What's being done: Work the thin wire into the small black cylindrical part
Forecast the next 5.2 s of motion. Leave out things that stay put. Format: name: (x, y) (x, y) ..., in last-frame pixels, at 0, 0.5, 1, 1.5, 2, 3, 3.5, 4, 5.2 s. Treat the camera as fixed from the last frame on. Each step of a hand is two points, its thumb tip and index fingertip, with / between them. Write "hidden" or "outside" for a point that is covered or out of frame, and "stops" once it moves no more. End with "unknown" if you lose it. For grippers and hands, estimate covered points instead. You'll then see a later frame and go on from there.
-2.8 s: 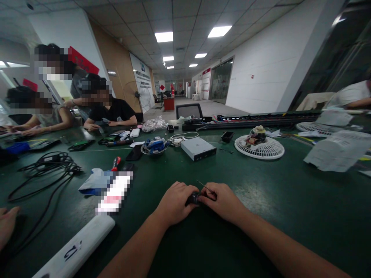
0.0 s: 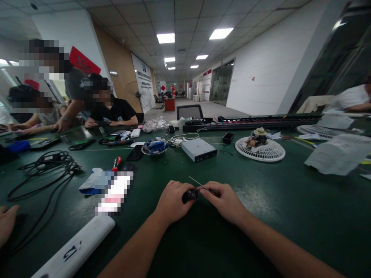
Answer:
small black cylindrical part: (190, 195) (191, 197) (192, 198) (189, 190) (184, 186) (184, 189) (185, 189) (183, 186) (191, 196)
small round metal cap: (197, 195) (196, 193) (196, 191) (195, 189) (189, 185) (190, 188) (190, 188) (188, 186) (204, 202)
left hand: (194, 201)/(196, 192) (197, 203)/(198, 192) (198, 204)/(199, 194) (191, 194)/(192, 185) (185, 190)/(187, 182) (185, 192)/(189, 184) (185, 192)/(189, 186) (184, 190)/(186, 183) (192, 202)/(196, 192)
right hand: (201, 192)/(196, 192) (201, 193)/(197, 192) (201, 196)/(202, 197) (205, 185)/(204, 186) (206, 188)/(201, 185) (206, 193)/(201, 196) (205, 192)/(200, 195) (206, 191)/(211, 197) (205, 200)/(210, 201)

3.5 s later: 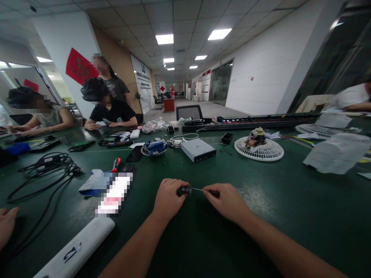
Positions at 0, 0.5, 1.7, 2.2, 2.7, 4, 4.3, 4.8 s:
small black cylindrical part: (184, 190) (182, 187) (190, 197) (192, 198) (194, 202) (182, 187) (184, 189) (186, 190)
thin screwdriver with dark handle: (206, 191) (207, 187) (208, 186) (212, 185) (210, 185) (205, 186) stops
small round metal cap: (190, 189) (187, 186) (203, 203) (199, 196) hidden (187, 186) (189, 188) (192, 189)
left hand: (185, 193)/(189, 186) (183, 191)/(185, 184) (192, 203)/(196, 193) (194, 204)/(197, 194) (196, 206)/(201, 198) (184, 191)/(187, 183) (186, 192)/(188, 184) (189, 193)/(190, 184)
right hand: (205, 192)/(199, 196) (205, 191)/(210, 197) (204, 201)/(209, 201) (203, 197)/(206, 198) (201, 202)/(212, 198) (207, 187)/(201, 188) stops

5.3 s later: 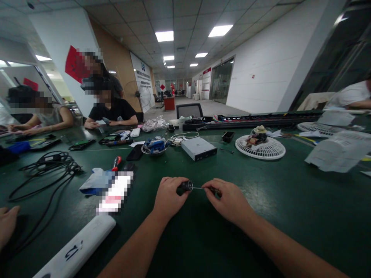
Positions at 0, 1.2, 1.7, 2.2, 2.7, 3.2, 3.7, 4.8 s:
right hand: (207, 189)/(202, 189) (209, 190)/(205, 192) (208, 192)/(204, 195) (208, 191)/(204, 194) (207, 191)/(203, 194) (207, 192)/(203, 195) (207, 192)/(204, 195) (202, 201)/(204, 200)

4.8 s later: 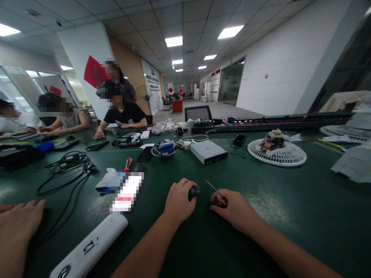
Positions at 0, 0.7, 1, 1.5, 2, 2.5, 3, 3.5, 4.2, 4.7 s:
small black cylindrical part: (194, 192) (195, 192) (195, 193) (203, 201) (203, 204) (203, 203) (202, 201) (191, 187) (195, 194) (194, 191)
small round metal cap: hidden hidden hidden hidden hidden hidden hidden (195, 187) (203, 194) (205, 205)
left hand: (193, 196)/(197, 188) (196, 197)/(199, 189) (196, 198)/(199, 189) (205, 207)/(207, 197) (205, 207)/(213, 201) (209, 210)/(211, 199) (208, 208)/(210, 197) (193, 191)/(193, 183) (198, 197)/(200, 191) (195, 194)/(197, 187)
right hand: (212, 206)/(215, 205) (218, 198)/(212, 200) (220, 198)/(220, 202) (214, 200)/(228, 204) (212, 204)/(227, 203) (213, 200)/(228, 205) (211, 198)/(220, 201) (219, 190)/(216, 191) (218, 195)/(213, 195) (216, 196)/(210, 193)

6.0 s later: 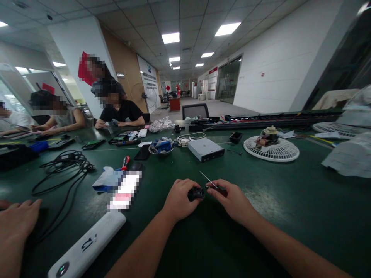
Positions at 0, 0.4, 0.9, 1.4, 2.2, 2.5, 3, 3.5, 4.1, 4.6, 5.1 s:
small black cylindrical part: (197, 194) (197, 196) (200, 200) (199, 197) (194, 190) (193, 191) (195, 194) (188, 185) (200, 198) (204, 201) (185, 182)
thin screwdriver with dark handle: (215, 185) (211, 189) (212, 191) (211, 189) (214, 187) (214, 188) (215, 194) (210, 195) (222, 185) (219, 186) (211, 185)
small round metal cap: (208, 189) hidden hidden hidden (199, 189) (200, 191) (205, 201) (203, 206) hidden hidden (190, 181)
left hand: (199, 199)/(200, 190) (203, 202)/(203, 193) (206, 206)/(208, 197) (204, 202)/(206, 193) (196, 195)/(197, 187) (198, 197)/(198, 187) (196, 194)/(202, 189) (191, 188)/(190, 179) (203, 202)/(207, 194) (203, 202)/(210, 197) (189, 186)/(189, 179)
right hand: (208, 190)/(205, 188) (208, 194)/(205, 193) (207, 197)/(207, 197) (209, 192)/(206, 190) (217, 188)/(209, 187) (215, 190)/(208, 190) (216, 195)/(212, 199) (206, 207)/(217, 206) (211, 195)/(226, 197) (207, 199)/(220, 198) (214, 189)/(205, 183)

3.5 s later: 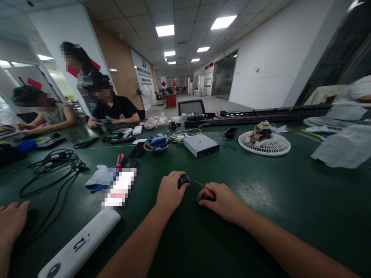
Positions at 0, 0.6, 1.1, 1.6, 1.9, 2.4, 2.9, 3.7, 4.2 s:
small black cylindrical part: (184, 180) (196, 193) (200, 195) (181, 178) (189, 184) (190, 187) (190, 187) (185, 177) (185, 180)
thin screwdriver with dark handle: (206, 189) (218, 179) (215, 180) (207, 179) (209, 182) (209, 184) (211, 186) (205, 188) (209, 174)
small round metal cap: (199, 200) hidden hidden (186, 176) (194, 184) (196, 186) (196, 186) hidden hidden
left hand: (187, 183)/(186, 174) (199, 196)/(203, 189) (199, 196)/(205, 191) (185, 182)/(185, 174) (190, 188)/(193, 181) (192, 190)/(196, 181) (191, 189)/(197, 181) (185, 179)/(186, 170) (190, 184)/(186, 180)
right hand: (202, 201)/(212, 199) (206, 189)/(222, 190) (202, 193)/(215, 192) (210, 183)/(201, 178) (211, 183)/(202, 180) (213, 184)/(206, 184) (212, 186)/(204, 187) (204, 195)/(203, 191) (205, 181)/(202, 178)

